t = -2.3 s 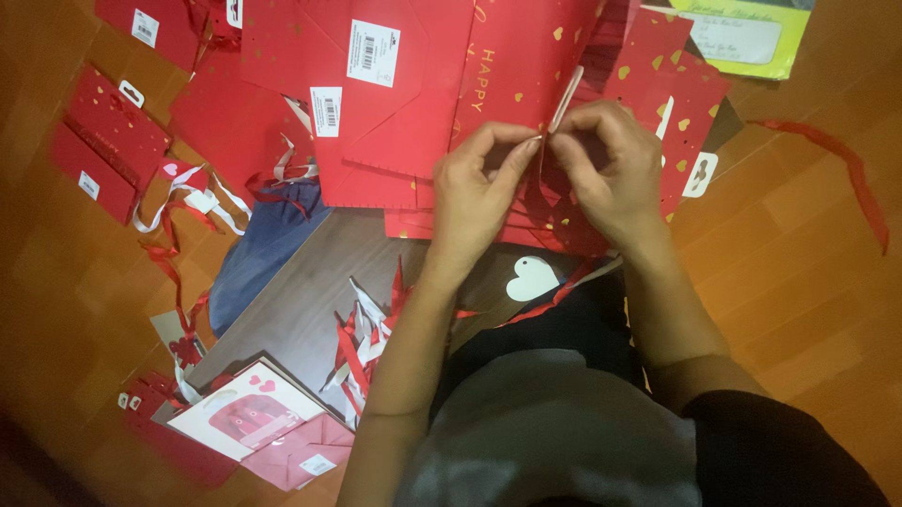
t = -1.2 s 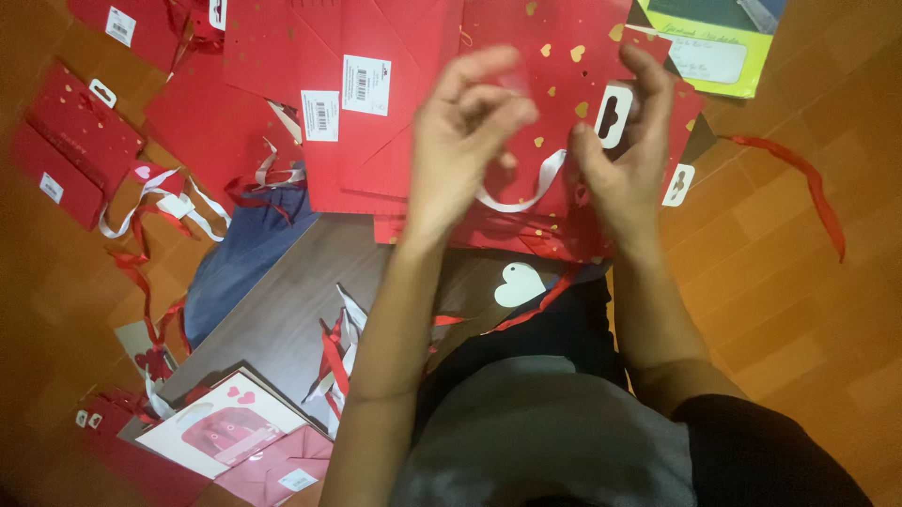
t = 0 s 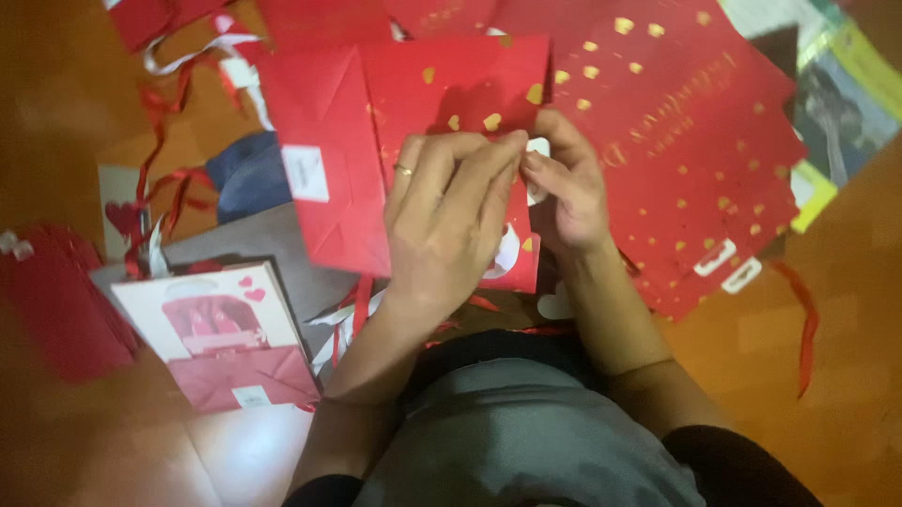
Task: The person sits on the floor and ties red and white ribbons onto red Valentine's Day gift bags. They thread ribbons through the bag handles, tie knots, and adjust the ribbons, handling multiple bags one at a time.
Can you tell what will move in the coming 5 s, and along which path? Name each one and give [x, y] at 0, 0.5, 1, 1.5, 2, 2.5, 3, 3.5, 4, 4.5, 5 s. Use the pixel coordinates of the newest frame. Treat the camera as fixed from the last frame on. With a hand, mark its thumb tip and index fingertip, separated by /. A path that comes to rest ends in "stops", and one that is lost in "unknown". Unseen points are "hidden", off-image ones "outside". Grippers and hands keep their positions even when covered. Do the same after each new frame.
red Valentine's gift bag with gold hearts: [411, 158] [323, 184] [324, 175] [327, 177] [323, 176] [310, 176] [420, 125] [314, 159] [310, 157] [298, 165] [293, 167]
white ribbon: [505, 251] [364, 229] [368, 224] [402, 137] [367, 154] [404, 188] [434, 215] [459, 238] [410, 253] [384, 243] [385, 241]
left hand: [513, 155]/[514, 129] [380, 143]/[367, 132] [391, 150]/[380, 149] [454, 219]/[372, 100] [380, 167]/[363, 134] [381, 210]/[372, 187] [413, 330]/[406, 308] [437, 222]/[390, 163] [425, 198]/[386, 139] [371, 162]/[356, 141] [361, 159]/[352, 147]
right hand: [532, 157]/[523, 131] [408, 147]/[399, 135] [406, 154]/[414, 143] [455, 127]/[457, 120] [516, 128]/[511, 120] [427, 192]/[423, 150] [460, 215]/[458, 192] [418, 230]/[410, 211] [439, 258]/[417, 215] [410, 321]/[389, 289] [423, 272]/[402, 261]

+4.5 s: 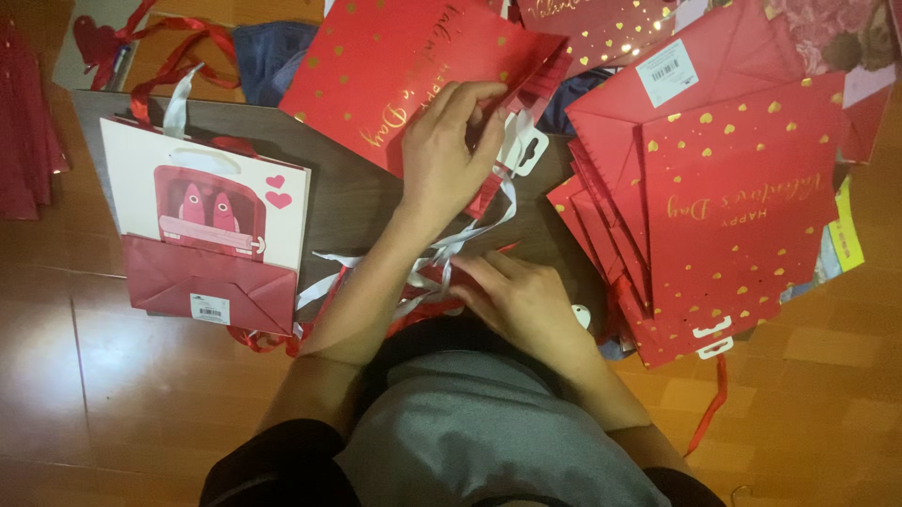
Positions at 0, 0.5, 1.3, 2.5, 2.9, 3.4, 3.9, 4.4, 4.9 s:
white ribbon: [503, 211] [526, 212] [591, 158] [610, 130] stops
white ribbon: hidden hidden [455, 248] [467, 238] [606, 234] [528, 262] [531, 260] [539, 268] [539, 265]
left hand: [500, 117]/[497, 88] [494, 109]/[491, 92] [483, 103]/[480, 81] [493, 108]/[487, 88] [492, 109]/[486, 89] [487, 131]/[491, 104] [498, 129]/[486, 128] [507, 109]/[491, 113] [499, 101]/[502, 69]
right hand: [460, 294]/[456, 254] [498, 252]/[485, 232] [707, 194]/[713, 179] [526, 206]/[535, 200] [795, 195]/[868, 178] [513, 117]/[516, 104] [516, 123]/[524, 117] [521, 123]/[528, 117] [523, 117]/[529, 114]

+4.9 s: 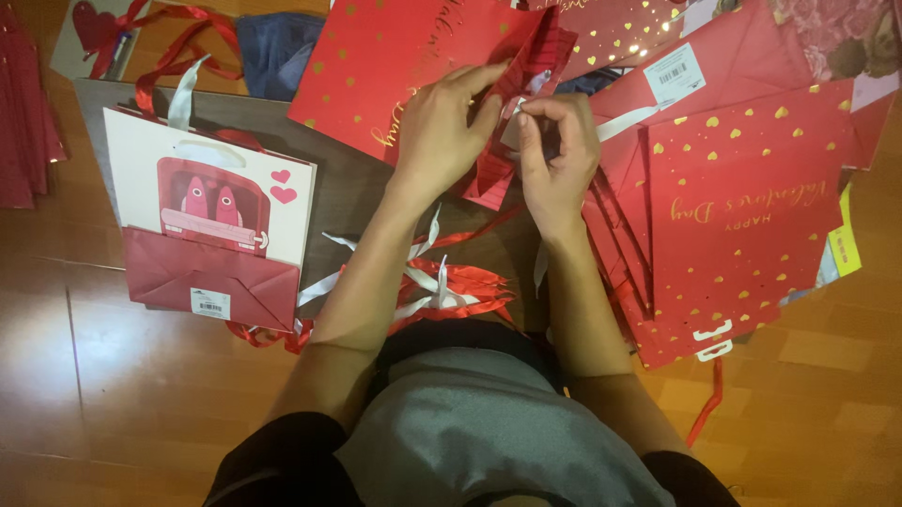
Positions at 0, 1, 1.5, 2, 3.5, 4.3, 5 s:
red Valentine's gift bag with gold hearts: [423, 73] [426, 74] [428, 72] [424, 73] [409, 91] [413, 109] [413, 107]
white ribbon: [540, 263] hidden hidden [549, 273] [478, 140] [474, 186] [477, 180]
left hand: [499, 98]/[503, 66] [482, 150]/[482, 133] [487, 153]/[483, 151] [482, 147]/[483, 145] [490, 78]/[504, 52] [497, 123]/[502, 110] [492, 129]/[501, 116]
right hand: [523, 115]/[529, 112] [500, 144]/[504, 137] [501, 151]/[506, 147] [501, 149]/[514, 140] [512, 66]/[525, 44] [513, 114]/[531, 139] [513, 126]/[514, 128]

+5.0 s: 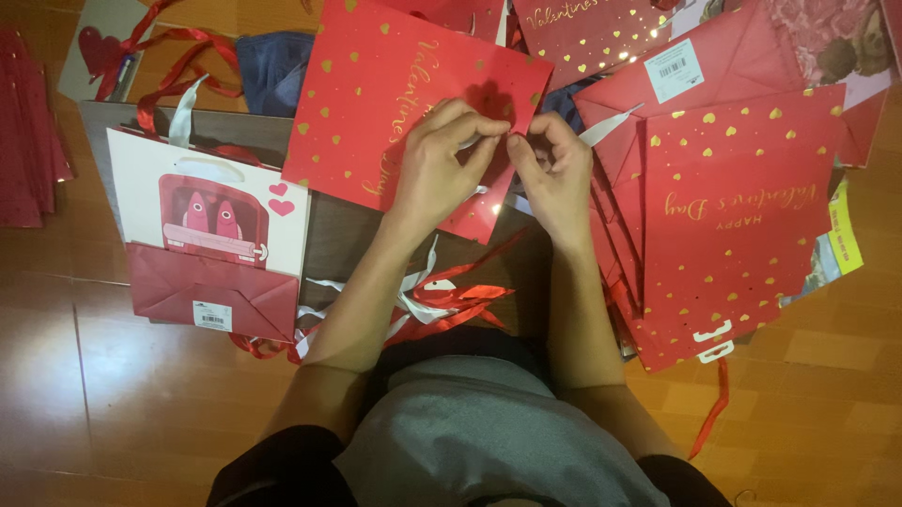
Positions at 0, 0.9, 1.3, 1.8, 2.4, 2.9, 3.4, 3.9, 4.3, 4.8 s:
red Valentine's gift bag with gold hearts: [416, 115] [418, 114] [418, 113] [418, 113] [419, 112] [419, 115] [417, 116] [414, 113] [415, 112] [352, 92]
white ribbon: [600, 130] [600, 130] [600, 130] [600, 130] [600, 130] [600, 130] [600, 130] [600, 130] [529, 190] [423, 229]
white ribbon: [478, 187] [466, 165] [474, 138] [483, 132] [487, 131] [510, 132] [545, 138] [539, 166] [540, 170] [366, 99]
left hand: [492, 137]/[502, 125] [504, 136]/[491, 129] [508, 134]/[502, 118] [529, 165]/[508, 105] [518, 175]/[511, 98] [509, 162]/[511, 95] [507, 158]/[511, 95] [508, 142]/[507, 103] [503, 128]/[503, 106] [361, 115]/[353, 103]
right hand: [513, 136]/[515, 138] [535, 145]/[514, 141] [531, 133]/[524, 132] [519, 139]/[515, 123] [526, 134]/[522, 128] [556, 132]/[548, 129] [604, 145]/[594, 138] [600, 153]/[584, 152] [599, 160]/[580, 159] [596, 159]/[568, 154]

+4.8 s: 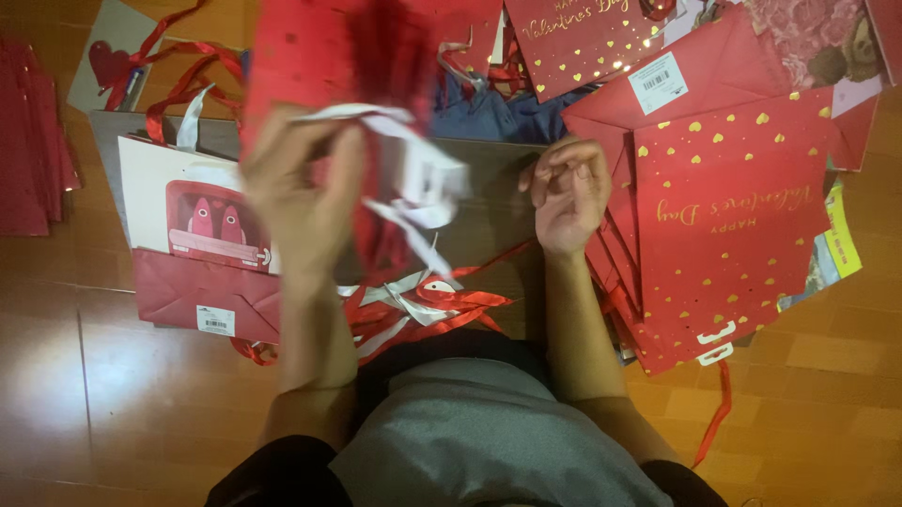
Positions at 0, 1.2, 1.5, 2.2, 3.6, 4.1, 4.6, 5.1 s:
red Valentine's gift bag with gold hearts: [345, 106] outside stops
white ribbon: [416, 239] [406, 63] stops
white ribbon: [359, 113] [389, 25] stops
red ribbon: [482, 263] [482, 263] [482, 263] [507, 287] [515, 197] [699, 236] [666, 216] [837, 361]
left hand: [354, 129]/[346, 117] [495, 196]/[498, 143] [493, 208]/[493, 173] [482, 310]/[495, 286] [513, 179]/[509, 173] [576, 173]/[586, 127] [697, 261]/[737, 256] [669, 332]/[739, 285]
right hand: [585, 167]/[558, 163] [563, 167]/[542, 166] [564, 167]/[543, 166] [565, 163]/[546, 163] [556, 184]/[547, 170] [725, 213]/[742, 194] [854, 320]/[853, 311] [837, 402]/[828, 401]

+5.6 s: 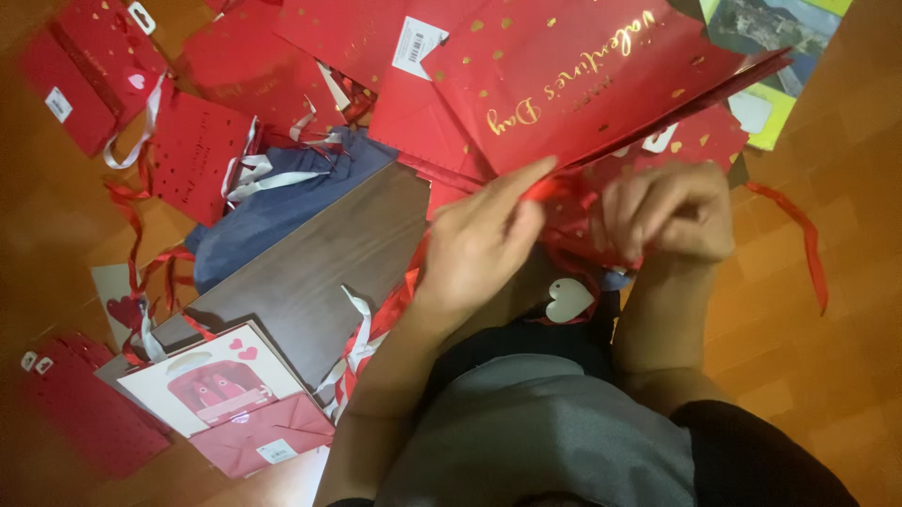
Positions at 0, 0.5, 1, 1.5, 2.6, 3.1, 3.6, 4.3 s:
red Valentine's gift bag with gold hearts: [592, 82] [491, 111] [335, 172] [322, 167] [315, 169] [311, 182] [270, 238] [282, 237]
red ribbon: [557, 190] [524, 262] [469, 253] [407, 310] [450, 302] [301, 233] [276, 217] [261, 247]
left hand: [524, 206]/[536, 168] [484, 254]/[517, 168] [414, 220]/[391, 185] [367, 209]/[366, 197] [381, 213]/[375, 205] [208, 236]/[221, 232] [203, 221]/[208, 214] [189, 266]/[200, 261]
right hand: [668, 233]/[643, 238] [595, 185]/[581, 187] [451, 168]/[439, 183] [360, 201]/[356, 183] [392, 206]/[398, 182] [397, 202]/[402, 191] [355, 211]/[342, 186] [357, 213]/[365, 209]

